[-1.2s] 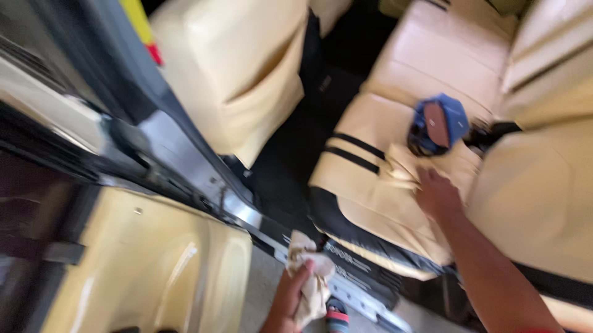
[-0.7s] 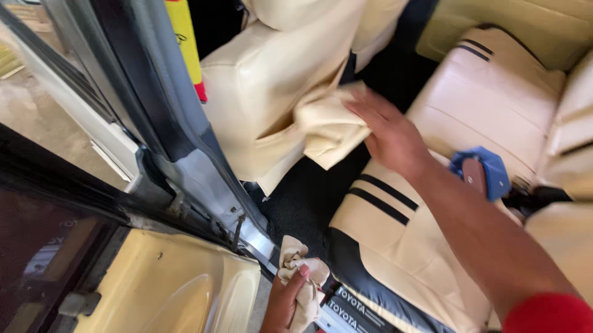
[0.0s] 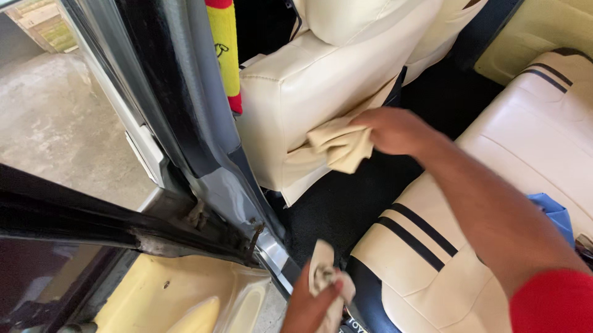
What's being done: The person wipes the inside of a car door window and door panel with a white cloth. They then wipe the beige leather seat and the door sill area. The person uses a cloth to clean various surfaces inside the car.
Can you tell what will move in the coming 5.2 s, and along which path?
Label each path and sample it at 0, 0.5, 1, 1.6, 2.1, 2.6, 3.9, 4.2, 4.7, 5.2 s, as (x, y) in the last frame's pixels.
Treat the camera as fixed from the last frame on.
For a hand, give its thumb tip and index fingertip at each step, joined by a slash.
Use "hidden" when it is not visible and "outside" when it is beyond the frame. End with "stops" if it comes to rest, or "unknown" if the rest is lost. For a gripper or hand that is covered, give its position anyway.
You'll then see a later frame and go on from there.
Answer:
white cleaning cloth: (328, 280) (340, 194) (341, 190) (346, 195) (387, 243) (409, 285) outside outside outside outside
folded beige leather cover: (343, 143) (352, 138) (311, 148) (305, 151) (331, 143) (331, 143) (331, 143) hidden hidden hidden
blue and brown handbag: (552, 215) (552, 215) (552, 215) (552, 215) (511, 222) (499, 224) (539, 316) stops
car door with beige panel: (148, 296) (148, 296) (148, 296) (148, 296) (148, 296) (148, 296) (148, 296) (148, 296) outside outside
left hand: (342, 285)/(329, 260) (350, 190)/(329, 162) (350, 195)/(325, 165) (356, 199)/(332, 168) (401, 244)/(374, 196) (425, 289)/(402, 236) outside outside outside outside
right hand: (366, 131)/(350, 127) (373, 123)/(355, 110) (332, 133)/(324, 130) (317, 161)/(318, 153) (500, 232)/(548, 225) (464, 254)/(476, 232) outside outside outside outside

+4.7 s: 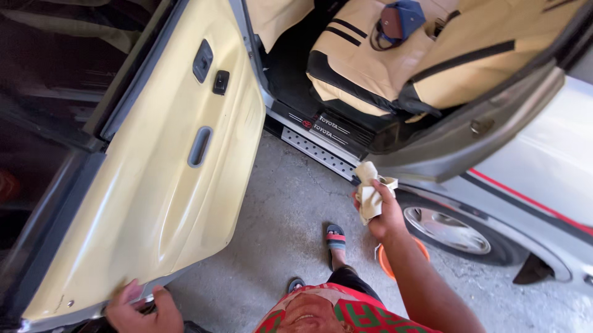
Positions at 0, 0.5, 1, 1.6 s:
white cleaning cloth: (372, 191) (352, 249) (349, 301) outside
car door with beige panel: (139, 148) (138, 158) (147, 157) (223, 104)
left hand: (157, 289)/(135, 285) (59, 320)/outside outside (182, 304)/(202, 260)
right hand: (376, 182)/(366, 180) (354, 243)/(349, 231) (351, 298)/(347, 272) outside/(409, 315)

